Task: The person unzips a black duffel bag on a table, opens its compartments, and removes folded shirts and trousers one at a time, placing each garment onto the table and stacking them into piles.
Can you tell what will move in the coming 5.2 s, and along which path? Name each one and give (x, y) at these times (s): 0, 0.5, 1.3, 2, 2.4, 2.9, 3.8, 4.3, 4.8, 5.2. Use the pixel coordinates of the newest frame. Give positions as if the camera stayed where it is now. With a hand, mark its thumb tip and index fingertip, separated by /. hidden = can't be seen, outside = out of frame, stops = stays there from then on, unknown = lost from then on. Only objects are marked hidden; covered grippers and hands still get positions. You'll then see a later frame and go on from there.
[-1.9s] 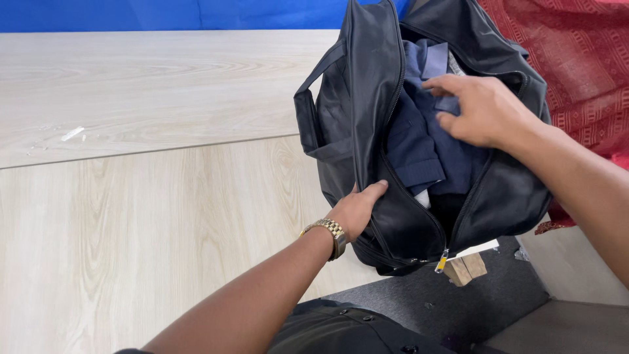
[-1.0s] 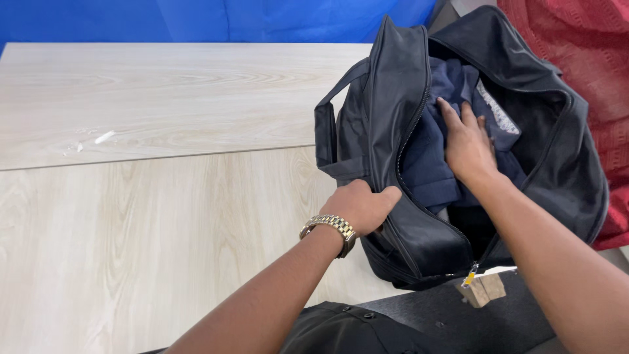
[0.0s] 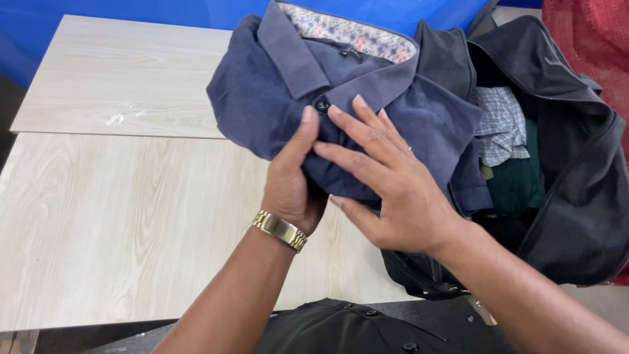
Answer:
black duffel bag: (511, 167) (511, 167) (511, 167) (511, 167) (511, 167) (511, 167) (511, 167) (511, 167) (486, 161) (496, 157)
navy polo shirt: (339, 108) (201, 151) (186, 105) (165, 102) (175, 111) (174, 111) (147, 97) stops
blue and white plaid shirt: (499, 123) (499, 123) (499, 123) (499, 123) (499, 123) (499, 123) (499, 123) (499, 123) (499, 123) (511, 94)
left hand: (311, 111)/(333, 100) (154, 147)/(186, 140) (120, 104)/(122, 101) (136, 133)/(121, 102) (136, 135)/(130, 115) (134, 136)/(127, 118) (224, 139)/(219, 139) (493, 146)/(522, 104) (445, 154)/(429, 158) (469, 167)/(447, 171)
right hand: (348, 194)/(329, 145) (276, 160)/(288, 165) (235, 91)/(236, 86) (200, 129)/(212, 107) (212, 147)/(210, 120) (214, 154)/(210, 121) (321, 99)/(323, 64) (482, 140)/(477, 131) (554, 121)/(551, 114) (508, 118)/(493, 127)

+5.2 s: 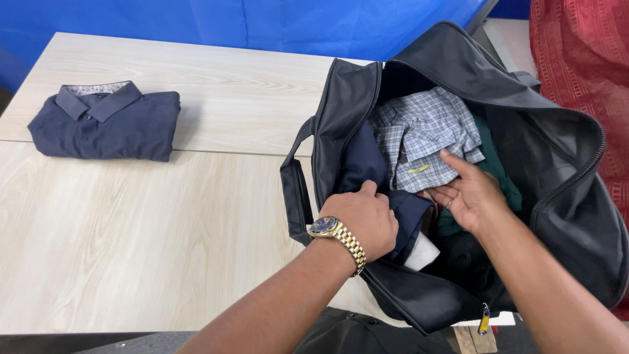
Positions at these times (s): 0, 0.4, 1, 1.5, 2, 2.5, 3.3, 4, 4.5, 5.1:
black duffel bag: (467, 182) (465, 188) (471, 193) (453, 185) stops
blue and white plaid shirt: (428, 138) (448, 140) (460, 124) (500, 127) (235, 168) (120, 159) (155, 111) (79, 96) (89, 109) (85, 112)
left hand: (391, 214)/(375, 216) (414, 218)/(397, 213) (426, 210)/(417, 193) (429, 156)/(399, 99) (206, 145)/(219, 136) (157, 163)/(167, 150) (141, 135)/(145, 124) (39, 111)/(35, 104) (58, 131)/(47, 128) (133, 149)/(116, 111)
right hand: (445, 155)/(435, 162) (458, 132)/(461, 135) (450, 132)/(458, 110) (561, 88)/outside (311, 111)/(286, 103) (213, 188)/(215, 186) (230, 137)/(238, 129) (143, 123)/(148, 114) (148, 136)/(165, 127) (139, 154)/(134, 132)

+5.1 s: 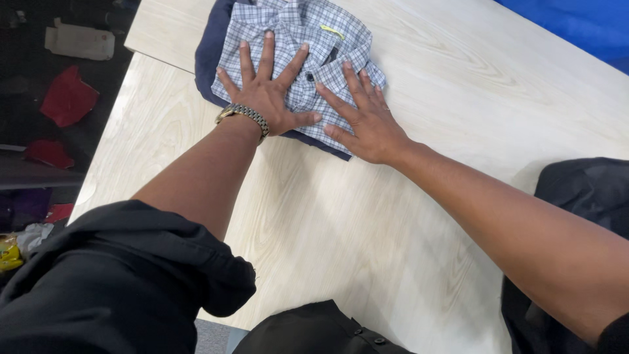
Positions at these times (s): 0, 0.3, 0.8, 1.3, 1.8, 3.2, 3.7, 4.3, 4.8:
black duffel bag: (585, 231) (585, 231) (585, 231) (585, 231) outside outside outside stops
blue and white plaid shirt: (300, 71) (299, 71) (329, 102) stops
folded navy trousers: outside outside outside outside outside outside outside (525, 305) (586, 293)
left hand: (320, 123)/(306, 50) (318, 126)/(305, 52) (316, 126)/(300, 58) (357, 265)/(343, 213) outside outside unknown
right hand: (325, 133)/(320, 91) (320, 135)/(315, 94) (353, 238)/(356, 191) (464, 310)/(456, 259) outside outside unknown

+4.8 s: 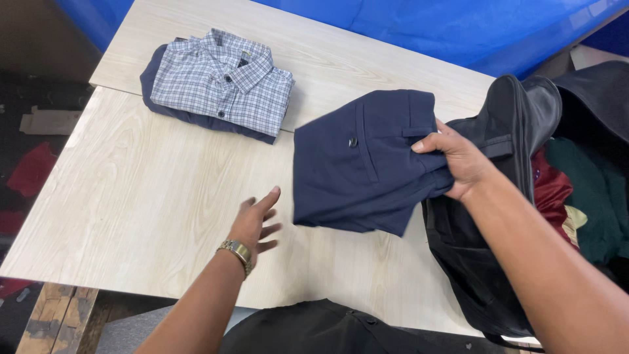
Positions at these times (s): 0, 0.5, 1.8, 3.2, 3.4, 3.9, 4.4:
folded navy trousers: (369, 162) (355, 159) (344, 112) (313, 67) stops
red sports jersey: (553, 197) (553, 197) (553, 197) (553, 197) (553, 197) (552, 198) (581, 207)
left hand: (281, 184)/(272, 193) (339, 155)/(338, 145) (311, 159)/(305, 132) (579, 241)/(609, 200) (523, 243)/(499, 236) (513, 248)/(493, 248) (524, 256)/(512, 246)
right hand: (419, 147)/(402, 116) (393, 122)/(371, 91) (364, 155)/(379, 140) (564, 193)/(553, 183) (559, 204)/(561, 190) (522, 195)/(538, 191) (544, 181)/(533, 175)

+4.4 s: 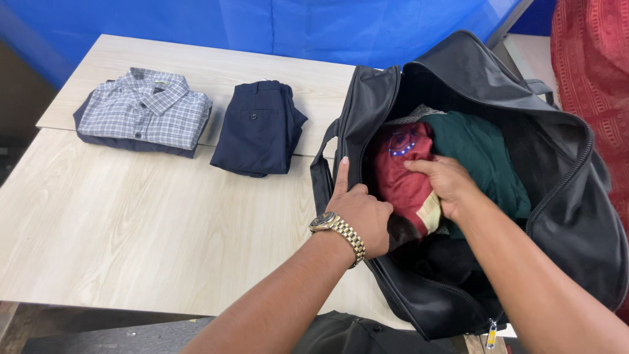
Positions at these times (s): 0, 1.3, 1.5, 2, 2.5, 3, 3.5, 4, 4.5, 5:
black duffel bag: (477, 187) (455, 183) stops
red sports jersey: (405, 177) (171, 156) (203, 189) (157, 161) (134, 146) (193, 206) (175, 202) (109, 182) (85, 152) (75, 153)
left hand: (375, 231)/(374, 225) (222, 123)/(250, 115) (258, 159)/(269, 124) (104, 152)/(165, 165) (132, 138)/(140, 140) (168, 211)/(162, 210) (161, 204)/(157, 206) (103, 196)/(95, 204) (42, 146)/(37, 150) (123, 182)/(115, 149)
right hand: (407, 161)/(404, 158) (256, 144)/(232, 145) (238, 144)/(210, 144) (183, 132)/(169, 133) (210, 137)/(211, 133) (240, 231)/(249, 236) (208, 207)/(220, 217) (135, 189)/(143, 189) (147, 166)/(172, 163) (156, 201)/(161, 194)

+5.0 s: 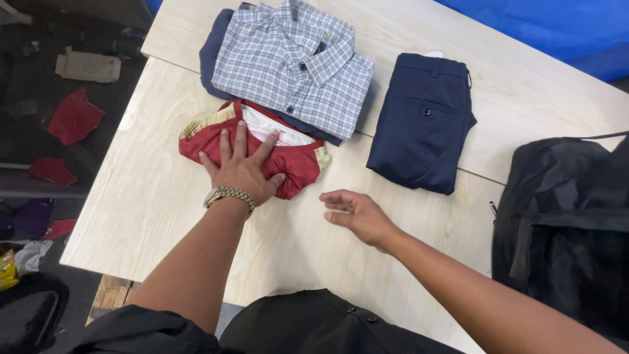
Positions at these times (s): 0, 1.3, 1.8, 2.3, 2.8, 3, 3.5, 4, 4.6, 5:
black duffel bag: (570, 226) (570, 226) outside outside (610, 242) stops
red sports jersey: (255, 149) (278, 193) stops
dark green t-shirt: outside outside outside outside outside outside (436, 246) (385, 201) (377, 200) (379, 199)
left hand: (286, 182)/(276, 133) (482, 240)/(467, 200) outside outside outside outside (365, 218)/(346, 216) (340, 194)/(332, 201) (347, 229)/(329, 231) (330, 220)/(330, 224)
right hand: (327, 217)/(321, 201) (621, 297)/(589, 267) outside outside outside outside (523, 266)/(508, 233) (378, 293)/(380, 252) (438, 208)/(454, 178) (456, 192)/(445, 208)

